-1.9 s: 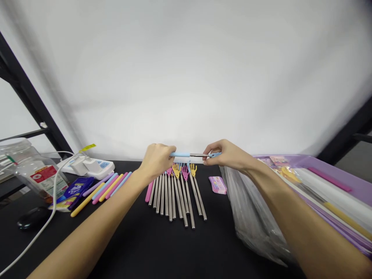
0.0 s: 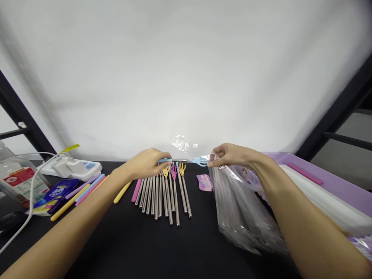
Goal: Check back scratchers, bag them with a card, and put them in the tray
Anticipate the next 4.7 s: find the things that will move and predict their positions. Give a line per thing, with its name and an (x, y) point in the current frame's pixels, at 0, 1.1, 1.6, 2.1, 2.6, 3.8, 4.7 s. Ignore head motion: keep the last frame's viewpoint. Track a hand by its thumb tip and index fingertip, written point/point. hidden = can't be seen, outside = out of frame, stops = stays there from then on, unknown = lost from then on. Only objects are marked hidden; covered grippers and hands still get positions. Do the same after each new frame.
blue back scratcher: (173, 160) (167, 162) (165, 162) (169, 155) (177, 152) (198, 143) (210, 147)
clear plastic sleeve bag: (195, 151) (192, 149) (204, 148) (198, 144) (196, 140) (208, 138) (220, 131)
left hand: (171, 162)/(171, 162) (166, 164)/(165, 167) (166, 164)/(164, 166) (171, 160)/(168, 162) (179, 157)/(179, 148) (180, 167)/(182, 166) (193, 185)/(190, 179)
right hand: (209, 166)/(210, 162) (194, 151)/(202, 151) (204, 137)/(204, 144) (202, 135)/(197, 141) (191, 139)/(186, 151) (192, 144)/(194, 141) (219, 108)/(216, 131)

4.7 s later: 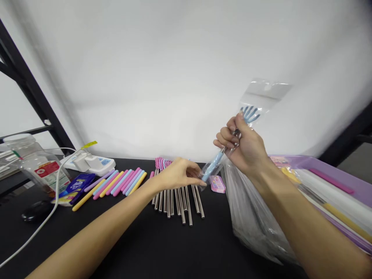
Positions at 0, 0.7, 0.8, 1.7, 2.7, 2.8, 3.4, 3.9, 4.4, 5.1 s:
blue back scratcher: (227, 148) (211, 164) (210, 164) (220, 152) (214, 148) (212, 150) (205, 193) (203, 209) (204, 211) (204, 216)
clear plastic sleeve bag: (238, 132) (211, 158) (210, 158) (225, 143) (217, 142) (215, 143) (206, 198) (204, 211) (205, 215) (204, 218)
small pink card: (217, 184) (217, 184) (217, 184) (217, 184) (217, 184) (217, 184) (217, 184) (217, 184) (217, 181) (205, 159)
left hand: (208, 186)/(203, 180) (195, 181)/(194, 176) (194, 181)/(194, 176) (201, 185)/(204, 174) (205, 171)/(196, 159) (206, 175)/(194, 159) (197, 150)/(194, 145) (199, 172)/(197, 147) (200, 178)/(198, 152) (203, 180)/(201, 152)
right hand: (239, 108)/(234, 131) (207, 136)/(211, 154) (205, 137)/(211, 155) (230, 119)/(222, 137) (205, 149)/(203, 152) (204, 152)/(202, 155) (201, 202)/(192, 190) (223, 191)/(215, 172) (222, 189)/(215, 173) (208, 162)/(211, 159)

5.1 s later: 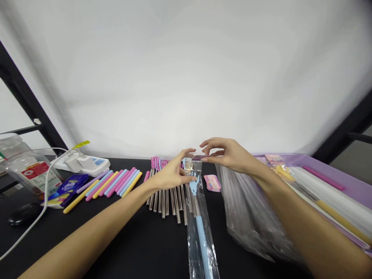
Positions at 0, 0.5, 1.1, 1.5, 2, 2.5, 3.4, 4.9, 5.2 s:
blue back scratcher: (198, 215) (196, 217) (198, 218) (199, 221) (198, 217) (198, 218) (264, 168) hidden hidden
clear plastic sleeve bag: (199, 217) (195, 218) (198, 219) (199, 221) (199, 219) (197, 219) (264, 168) hidden hidden
small pink card: (199, 157) (198, 159) (198, 162) (197, 166) (195, 164) (197, 166) (232, 126) (266, 160) (266, 160)
metal back scratcher with yellow claw: (192, 192) (192, 192) (192, 192) (192, 192) (192, 192) (192, 192) (192, 192) (192, 192) (192, 182)
left hand: (198, 179)/(196, 150) (199, 180)/(197, 145) (199, 181)/(196, 145) (200, 183)/(199, 148) (201, 181)/(192, 145) (200, 181)/(193, 152) (235, 134)/(215, 123) (150, 168)/(153, 168) (132, 176)/(138, 174)
right hand: (203, 160)/(205, 158) (201, 163)/(204, 152) (199, 155)/(198, 150) (194, 161)/(194, 152) (199, 157)/(201, 159) (196, 161)/(196, 161) (253, 160)/(257, 155) (189, 183)/(187, 181) (189, 172)/(190, 168)

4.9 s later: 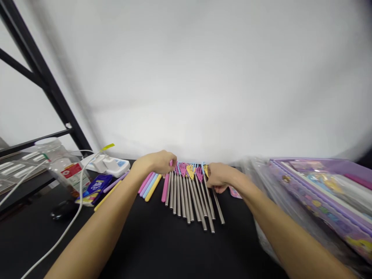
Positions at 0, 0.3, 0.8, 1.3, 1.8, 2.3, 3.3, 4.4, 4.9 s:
metal back scratcher with yellow claw: (215, 197) (215, 187) (205, 162) (211, 145) (214, 149) (205, 153) (203, 160) (205, 149) (202, 154)
yellow handle grip: (153, 188) (153, 188) (161, 182) (179, 181) (188, 155) (189, 154) (162, 164) (118, 149) (143, 160)
left hand: (171, 170)/(173, 171) (154, 178)/(159, 176) (166, 176)/(166, 174) (191, 176)/(187, 178) (194, 157)/(194, 159) (198, 156)/(196, 159) (199, 168)/(199, 165) (170, 147)/(169, 148) (199, 157)/(197, 156)
right hand: (210, 187)/(208, 185) (210, 175)/(211, 171) (203, 157)/(203, 152) (217, 135)/(217, 137) (214, 146)/(219, 147) (219, 146)/(216, 141) (218, 161)/(219, 165) (271, 141)/(269, 150) (245, 135)/(241, 154)

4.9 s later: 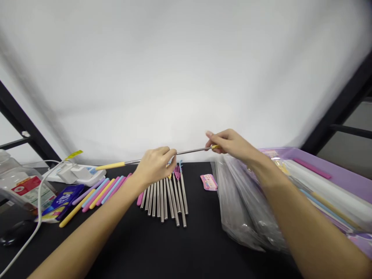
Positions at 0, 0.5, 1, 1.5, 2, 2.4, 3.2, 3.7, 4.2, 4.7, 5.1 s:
metal back scratcher with yellow claw: (171, 154) (170, 158) (177, 162) (179, 157) (175, 151) (167, 150) (158, 158) (171, 160) (168, 153) (167, 147) (166, 153)
yellow handle grip: (111, 166) (130, 164) (152, 160) (171, 157) (132, 155) (113, 155) (118, 165) (139, 162) (117, 156) (90, 152) (101, 157)
left hand: (173, 157)/(172, 156) (168, 158)/(163, 162) (176, 164)/(174, 166) (177, 160)/(173, 158) (168, 156)/(170, 150) (162, 154)/(161, 154) (171, 159)/(170, 159) (172, 162)/(171, 165) (166, 155)/(166, 156) (147, 148)/(149, 145) (162, 154)/(164, 151)
right hand: (208, 133)/(209, 150) (193, 139)/(196, 157) (183, 144)/(189, 163) (183, 141)/(185, 161) (196, 149)/(197, 154) (195, 149)/(196, 151) (190, 133)/(188, 158) (168, 159)/(179, 170) (192, 153)/(191, 156) (226, 123)/(218, 145) (205, 135)/(201, 155)

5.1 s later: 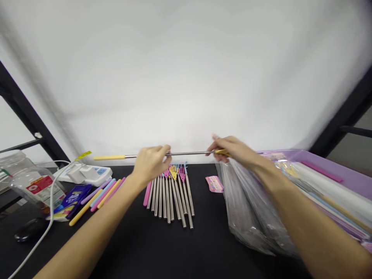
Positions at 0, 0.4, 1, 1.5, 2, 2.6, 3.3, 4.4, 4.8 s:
metal back scratcher with yellow claw: (171, 154) (183, 151) (190, 158) (181, 154) (188, 172) (195, 177) (187, 168) (181, 175) (178, 169)
yellow handle grip: (109, 157) (152, 153) (179, 159) (173, 155) (177, 172) (184, 176) (175, 168) (170, 172) (169, 168)
clear plastic sleeve bag: hidden hidden hidden hidden (243, 199) (250, 194) (204, 137) (211, 145) (212, 128)
left hand: (167, 156)/(169, 152) (154, 152)/(154, 148) (181, 162)/(180, 159) (174, 159)/(173, 156) (183, 175)/(181, 176) (189, 178)/(187, 179) (177, 170)/(178, 168) (180, 176)/(171, 182) (177, 170)/(171, 175)
right hand: (210, 137)/(206, 156) (218, 130)/(213, 152) (195, 142)/(196, 157) (208, 152)/(211, 159) (240, 172)/(239, 170) (252, 174)/(246, 172) (207, 150)/(216, 154) (212, 130)/(213, 142) (212, 125)/(211, 139)

